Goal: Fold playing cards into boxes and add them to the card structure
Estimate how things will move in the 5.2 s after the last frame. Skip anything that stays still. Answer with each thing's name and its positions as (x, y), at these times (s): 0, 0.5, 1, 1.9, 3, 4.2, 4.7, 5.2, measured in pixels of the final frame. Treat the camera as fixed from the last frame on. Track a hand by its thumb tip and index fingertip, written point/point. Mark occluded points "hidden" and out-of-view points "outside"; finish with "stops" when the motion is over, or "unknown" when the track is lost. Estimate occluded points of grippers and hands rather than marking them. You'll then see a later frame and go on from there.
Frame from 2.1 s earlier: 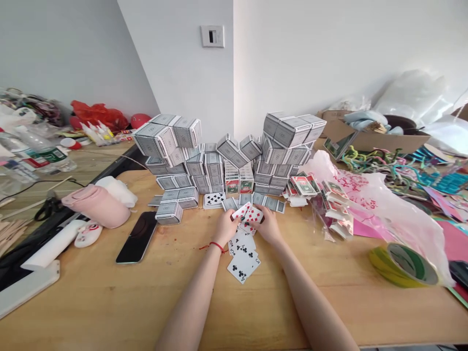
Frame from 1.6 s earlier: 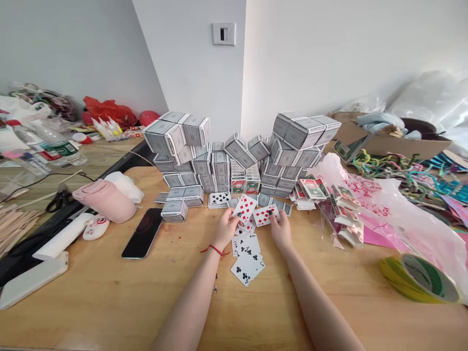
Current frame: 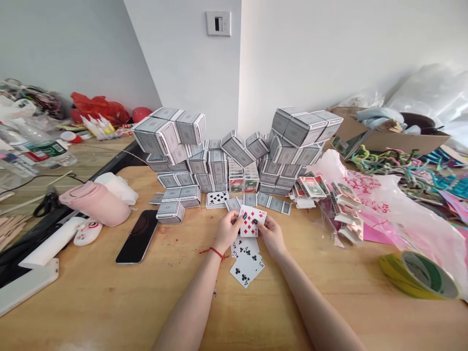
left hand: (244, 219)/(242, 219) (244, 220)/(242, 222) (242, 220)/(241, 225) (243, 220)/(242, 225) (243, 225)/(248, 219) (251, 227)/(249, 227) (248, 225)/(244, 228) (246, 221)/(244, 232)
right hand: (257, 222)/(255, 217) (256, 222)/(256, 218) (256, 222)/(255, 219) (256, 224)/(254, 220) (258, 224)/(255, 221) (257, 227)/(257, 227) (257, 227)/(256, 227) (255, 227)/(253, 226)

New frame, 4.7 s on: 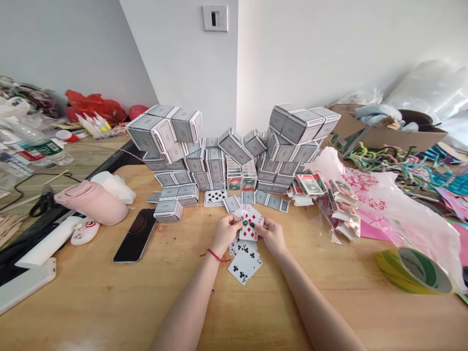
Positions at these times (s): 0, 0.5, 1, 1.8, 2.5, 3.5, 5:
left hand: (246, 222)/(242, 225) (243, 218)/(242, 229) (243, 218)/(242, 227) (239, 216)/(238, 228) (238, 216)/(236, 232) (242, 217)/(241, 218) (247, 223)/(246, 228)

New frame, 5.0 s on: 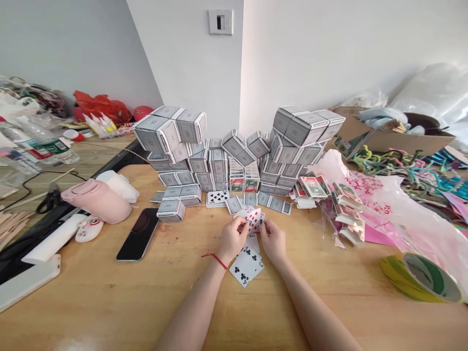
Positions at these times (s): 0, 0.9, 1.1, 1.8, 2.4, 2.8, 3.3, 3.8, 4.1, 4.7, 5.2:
red diamonds playing card: (254, 220) (259, 223) (258, 224) (260, 225) (255, 221) (255, 220) (249, 219) (254, 224) (249, 228) (248, 231) (245, 233)
right hand: (261, 224)/(260, 231) (266, 222)/(264, 218) (266, 222)/(264, 218) (268, 223)/(266, 220) (262, 226)/(260, 225) (262, 225)/(260, 223) (262, 220)/(256, 223) (261, 224)/(262, 228) (256, 226)/(259, 231) (249, 230)/(253, 234) (248, 232)/(246, 234)

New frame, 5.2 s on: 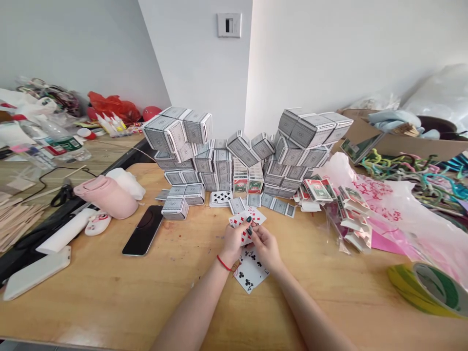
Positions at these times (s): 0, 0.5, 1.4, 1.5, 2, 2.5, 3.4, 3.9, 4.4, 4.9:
red diamonds playing card: (247, 233) (251, 225) (253, 232) (253, 232) (251, 234) (252, 237) (252, 234) (250, 234) (254, 228) (256, 226)
left hand: (250, 221)/(251, 221) (245, 219)/(247, 215) (247, 223)/(249, 219) (247, 223)/(249, 219) (245, 225)/(247, 223) (249, 224)/(248, 224) (253, 224)/(253, 223) (250, 223)/(246, 233) (251, 223)/(250, 225) (249, 222)/(246, 226)
right hand: (251, 232)/(248, 234) (258, 229)/(257, 215) (261, 225)/(259, 224) stops

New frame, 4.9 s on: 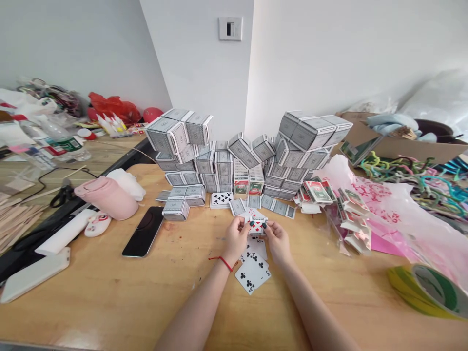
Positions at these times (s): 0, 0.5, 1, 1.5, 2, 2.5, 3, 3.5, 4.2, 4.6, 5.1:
red diamonds playing card: (257, 227) (252, 229) (255, 232) (255, 231) (253, 233) (249, 237) (251, 235) stops
left hand: (250, 224)/(247, 228) (246, 223)/(248, 226) (251, 223)/(247, 232) (249, 227)/(254, 221) (245, 228)/(250, 225) (242, 228)/(246, 232) (249, 225)/(250, 224) (251, 225)/(252, 226) (251, 223)/(253, 228) (253, 226)/(258, 228) (252, 224)/(253, 233)
right hand: (264, 225)/(263, 225) (254, 232)/(257, 229) (262, 226)/(259, 228) (263, 225)/(263, 226) (260, 229)/(259, 226) (257, 231)/(257, 232) (258, 228)/(254, 229) (256, 228)/(255, 228) (256, 231)/(258, 234) stops

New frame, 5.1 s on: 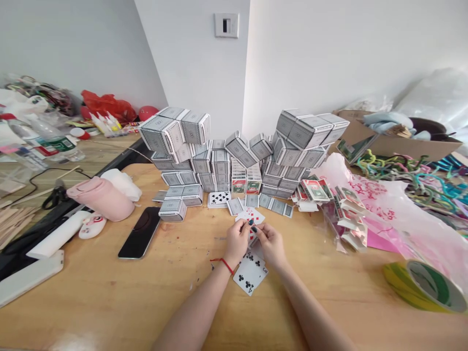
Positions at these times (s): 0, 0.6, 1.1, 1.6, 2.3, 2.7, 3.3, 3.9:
red diamonds playing card: (252, 233) (255, 225) (250, 224) (252, 223) (252, 223) (251, 227) (251, 230) (258, 222)
left hand: (250, 224)/(251, 232) (249, 224)/(250, 218) (247, 225)/(246, 220) (249, 225)/(250, 219) (242, 222)/(245, 225) (245, 223)/(250, 219) (245, 223)/(251, 218) (238, 219)/(236, 217)
right hand: (255, 230)/(253, 232) (264, 223)/(262, 224) (256, 227)/(258, 225) (256, 226)/(254, 224) (262, 225)/(258, 223) (259, 228)/(257, 228) (256, 228)/(255, 229) (271, 219)/(263, 218)

